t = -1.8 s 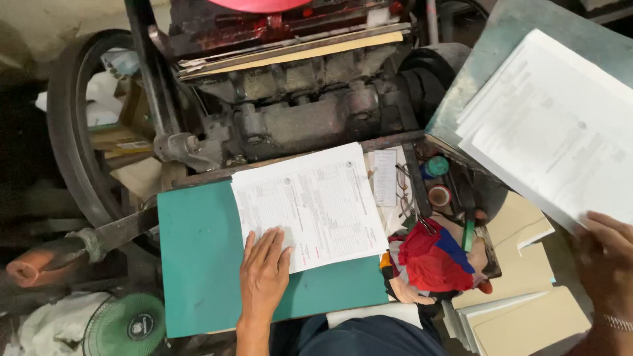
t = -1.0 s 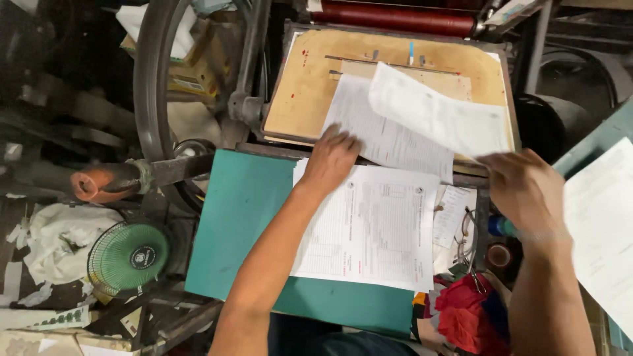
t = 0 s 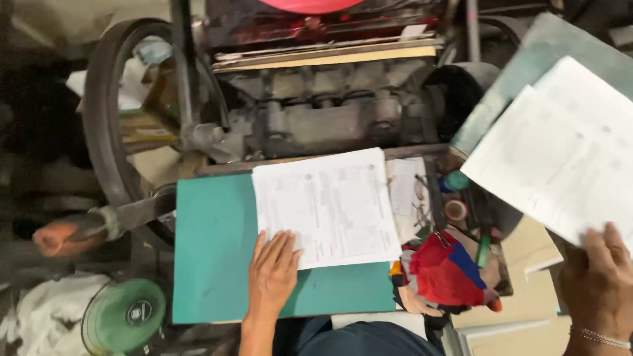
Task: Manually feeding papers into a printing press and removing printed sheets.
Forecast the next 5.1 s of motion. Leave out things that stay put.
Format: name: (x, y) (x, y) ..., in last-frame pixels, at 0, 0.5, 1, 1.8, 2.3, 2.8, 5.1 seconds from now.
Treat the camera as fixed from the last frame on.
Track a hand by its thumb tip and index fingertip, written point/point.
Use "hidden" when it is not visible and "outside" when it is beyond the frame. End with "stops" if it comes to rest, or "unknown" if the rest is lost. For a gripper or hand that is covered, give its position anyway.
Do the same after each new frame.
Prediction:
white paper form: hidden hidden (326, 91) (314, 210) (325, 209) (325, 209) hidden
white paper form: (554, 168) (548, 162) (466, 170) (307, 185) stops
white paper form: hidden hidden hidden hidden (535, 178) (519, 168) (323, 89)
left hand: (296, 251)/(291, 237) (302, 234)/(300, 219) (329, 131)/(309, 102) (303, 267)/(289, 248) (298, 252)/(291, 236) (318, 196)/(311, 177) (303, 125)/(301, 106)
right hand: (570, 241)/(588, 239) (567, 257)/(580, 252) unknown

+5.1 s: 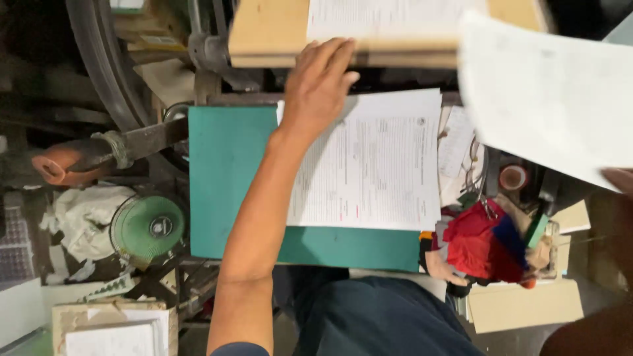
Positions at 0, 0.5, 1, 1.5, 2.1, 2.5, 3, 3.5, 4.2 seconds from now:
white paper form: (386, 18) (360, 94) (356, 183) (356, 183) (356, 183) (356, 183) hidden hidden hidden
white paper form: (549, 99) (394, 9) outside outside outside (373, 67) (345, 177) (357, 185) (357, 185)
white paper form: hidden hidden hidden outside outside (453, 40) (379, 18) (369, 85) (356, 172)
left hand: (347, 70)/(349, 42) (302, 144)/(308, 127) (308, 232)/(292, 212) (309, 231)/(302, 214) (358, 147)/(357, 125) (337, 95)/(341, 79) (298, 236)/(306, 219) (317, 225)/(309, 208) (356, 122)/(351, 87)
right hand: (588, 189)/(586, 169) (459, 38)/(445, 37) (472, 137)/(482, 107) outside outside (517, 87)/(497, 86) (436, 58)/(419, 27) outside (620, 242)/(628, 222)

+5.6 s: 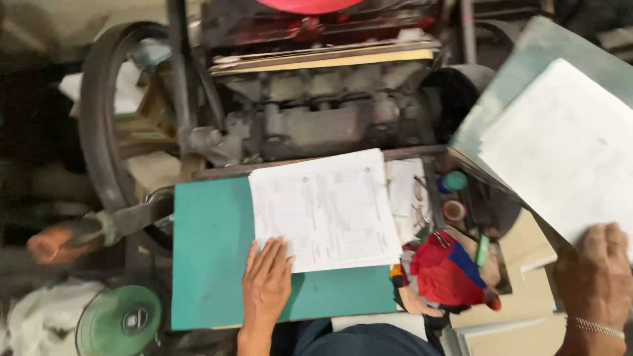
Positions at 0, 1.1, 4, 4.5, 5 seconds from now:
press lever with orange handle: (65, 240) (65, 240) (56, 244) (82, 86) (68, 228)
white paper form: (566, 153) (462, 106) (310, 218) stops
left hand: (290, 259)/(285, 244) (322, 136)/(304, 106) (35, 231)/(22, 237) (98, 78)/(57, 56) (275, 223)/(240, 201)
right hand: (566, 249)/(579, 251) (513, 174)/(508, 169) unknown

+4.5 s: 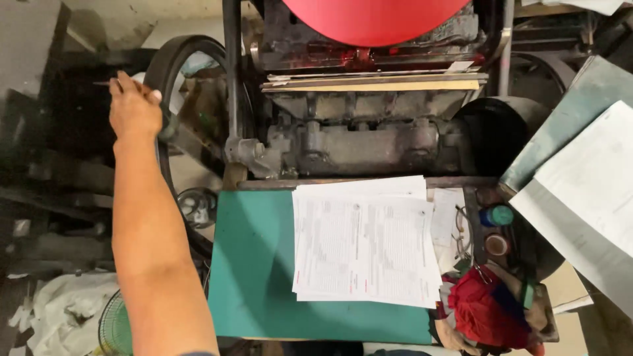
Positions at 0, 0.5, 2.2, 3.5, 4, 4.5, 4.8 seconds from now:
press lever with orange handle: (136, 99) (114, 239) stops
white paper form: hidden (523, 160) hidden (363, 235) (366, 240) stops
white paper form: hidden hidden (598, 192) (372, 102) (372, 102) (372, 102) (369, 112)
white paper form: hidden hidden hidden hidden hidden (541, 212) (427, 152)
left hand: (150, 91)/(115, 69) (314, 248)/(280, 222) (311, 253)/(287, 230) (338, 290)/(327, 272) (339, 287)/(329, 271) (359, 219)/(355, 201) (352, 165)/(344, 142)

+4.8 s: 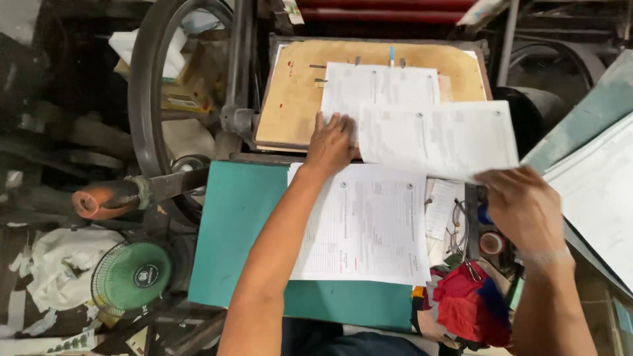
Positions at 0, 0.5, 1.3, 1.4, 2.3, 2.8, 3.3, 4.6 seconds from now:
white paper form: (380, 89) (341, 208) (357, 220) (357, 220) (357, 220) hidden hidden hidden
white paper form: (437, 138) (382, 92) hidden hidden (360, 132) (353, 217) (356, 225) hidden
white paper form: hidden hidden (632, 185) outside (393, 91) (374, 82) hidden (346, 205)
white paper form: hidden hidden hidden hidden hidden hidden outside (374, 94)
left hand: (355, 145)/(350, 121) (297, 255)/(309, 244) (314, 255)/(311, 237) (311, 247)/(308, 229) (320, 164)/(327, 149) (322, 274)/(310, 252) (308, 253)/(272, 220) (285, 240)/(299, 222)
right hand: (498, 181)/(481, 179) (420, 109)/(413, 102) (631, 303)/outside outside (441, 123)/(430, 121) (410, 146)/(413, 121) (623, 313)/outside (419, 108)/(410, 103)

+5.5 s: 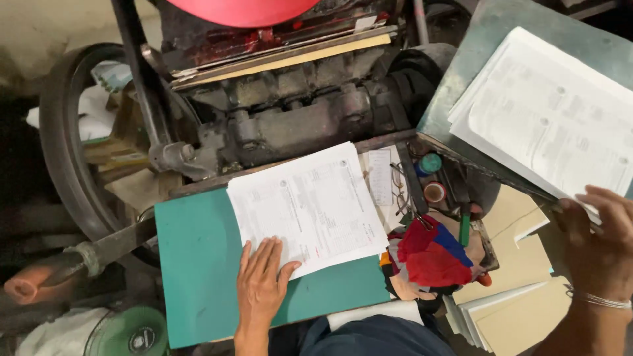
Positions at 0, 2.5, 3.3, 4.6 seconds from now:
white paper form: (554, 129) (302, 92) (287, 196) (313, 205)
white paper form: hidden (449, 120) (287, 91) (293, 90)
left hand: (295, 261)/(276, 241) (289, 155)/(273, 136) (268, 261)/(267, 243) (305, 141)/(284, 113)
right hand: (564, 200)/(582, 198) (488, 168)/(483, 163) (318, 113)/(313, 100) (464, 161)/(460, 159)

